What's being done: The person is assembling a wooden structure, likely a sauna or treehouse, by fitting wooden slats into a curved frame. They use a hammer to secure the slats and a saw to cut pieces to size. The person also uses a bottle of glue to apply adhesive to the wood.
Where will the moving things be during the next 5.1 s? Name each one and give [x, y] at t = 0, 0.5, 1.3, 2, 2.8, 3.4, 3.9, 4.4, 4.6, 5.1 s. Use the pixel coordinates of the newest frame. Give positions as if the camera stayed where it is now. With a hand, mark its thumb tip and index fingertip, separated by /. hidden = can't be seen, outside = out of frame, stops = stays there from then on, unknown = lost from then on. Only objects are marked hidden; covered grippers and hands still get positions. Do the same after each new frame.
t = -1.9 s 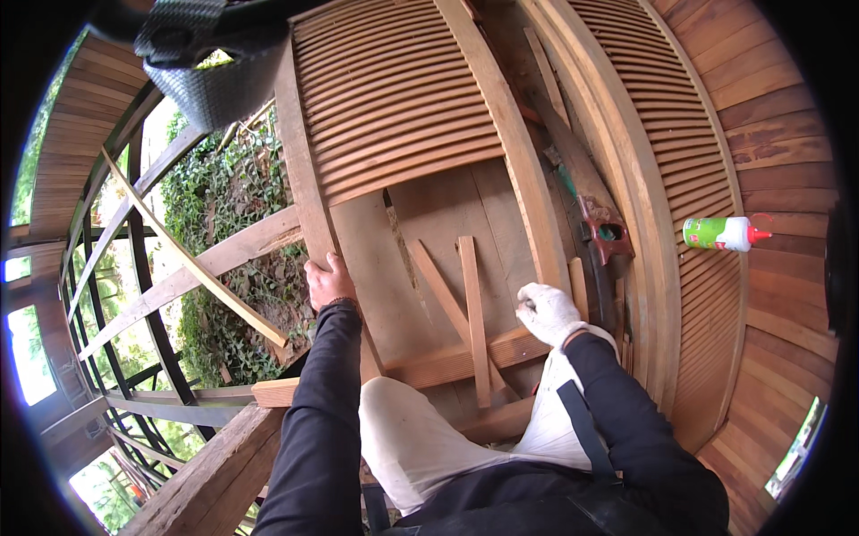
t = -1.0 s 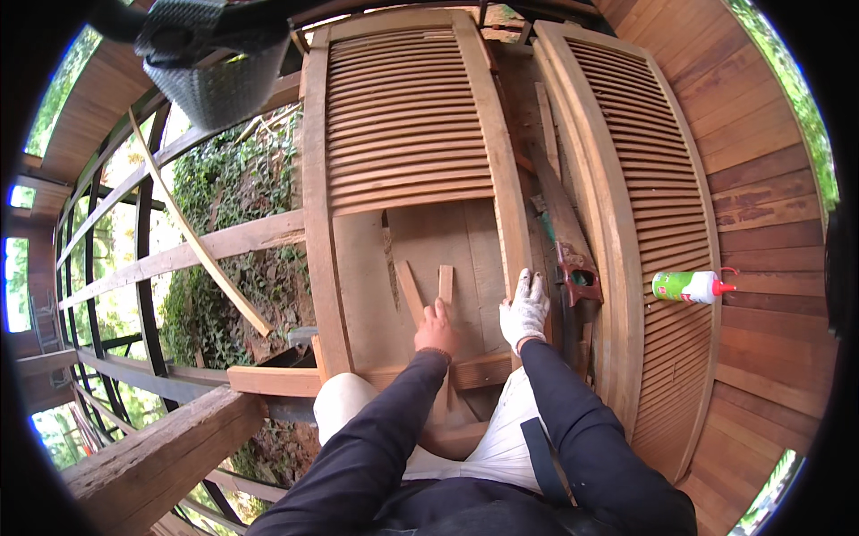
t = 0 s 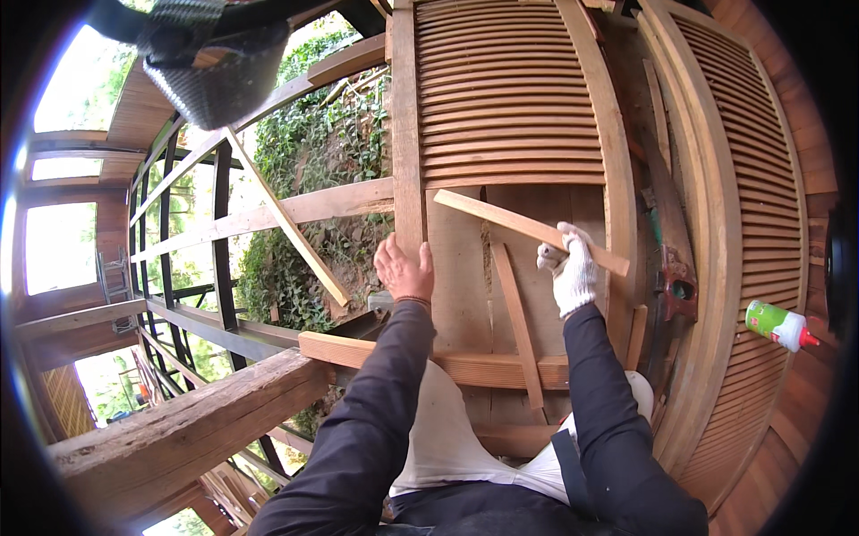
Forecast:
short flat wooden slat: [533, 229] [518, 212] [516, 202] [517, 203] [496, 254] [535, 215] [524, 199] [515, 194] stops
left hand: [426, 246]/[390, 233] [423, 260]/[385, 243] stops
right hand: [570, 235]/[564, 227] [559, 215]/[550, 208] [539, 199]/[527, 193] [536, 198]/[527, 197] [506, 274]/[494, 244] [507, 235]/[498, 221] [519, 190]/[518, 189] [513, 182]/[506, 185] [511, 186]/[506, 185] [542, 185]/[542, 184]

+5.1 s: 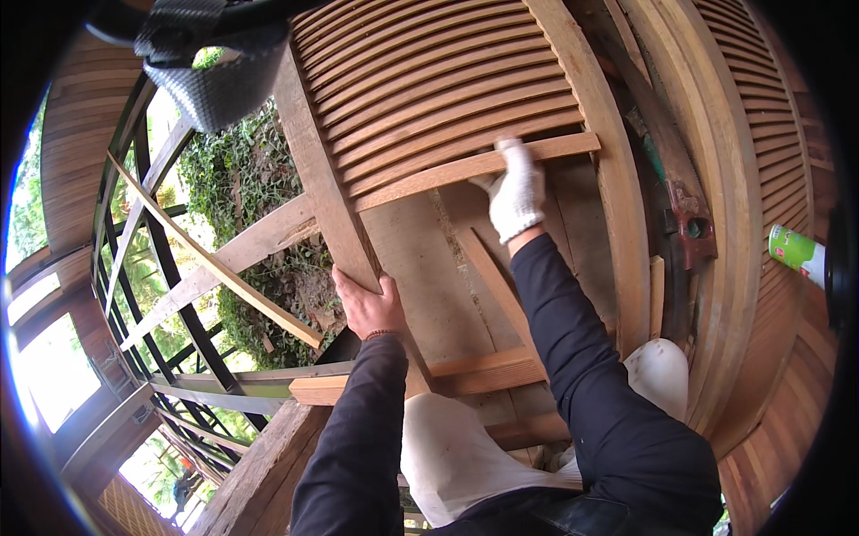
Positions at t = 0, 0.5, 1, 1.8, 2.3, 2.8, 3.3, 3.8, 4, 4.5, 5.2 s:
short flat wooden slat: [476, 165] [479, 170] [479, 176] [474, 164] [472, 166] [468, 168] [473, 168] [478, 168] [470, 166] [471, 168] [473, 146]
left hand: [382, 276]/[330, 267] [383, 279]/[332, 269] [381, 283]/[330, 271] [383, 279]/[332, 267] [385, 281]/[334, 269] [382, 283]/[331, 271] [388, 285]/[335, 274] [388, 282]/[334, 269] [384, 284]/[333, 270] [387, 280]/[336, 267] [565, 144]/[550, 126]
right hand: [505, 139]/[503, 136] [556, 137]/[555, 139] [555, 153]/[552, 155] [571, 120]/[552, 126] [577, 116]/[552, 125] [567, 106]/[553, 124] [575, 101]/[564, 118] [529, 113]/[513, 118] [520, 113]/[509, 125] [511, 167]/[524, 180] [595, 163]/[634, 137]

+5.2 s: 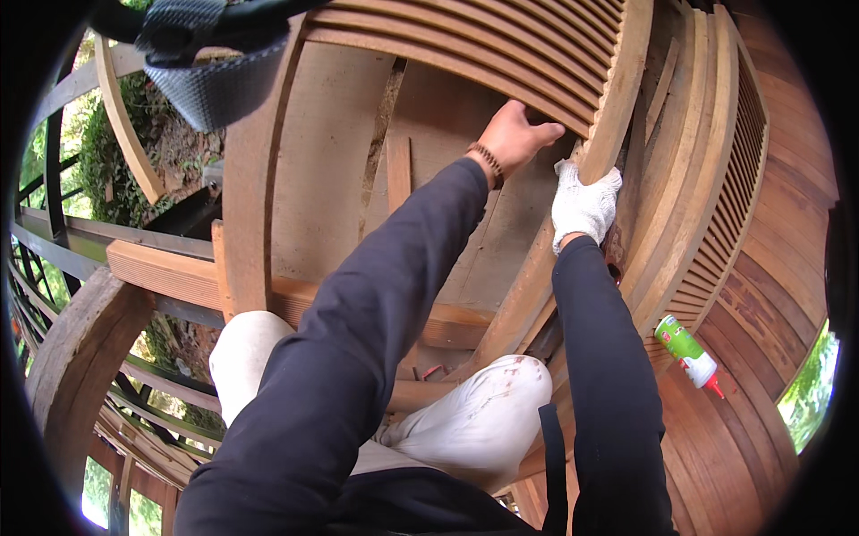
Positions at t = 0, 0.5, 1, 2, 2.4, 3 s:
short flat wooden slat: [463, 68] [482, 69] [473, 75] [470, 87] [468, 84] [454, 78]
left hand: [559, 129]/[550, 106] [576, 131]/[576, 129] [575, 133]/[577, 133] [314, 43]/[331, 35] [314, 43]/[327, 35] [326, 48]/[348, 29]

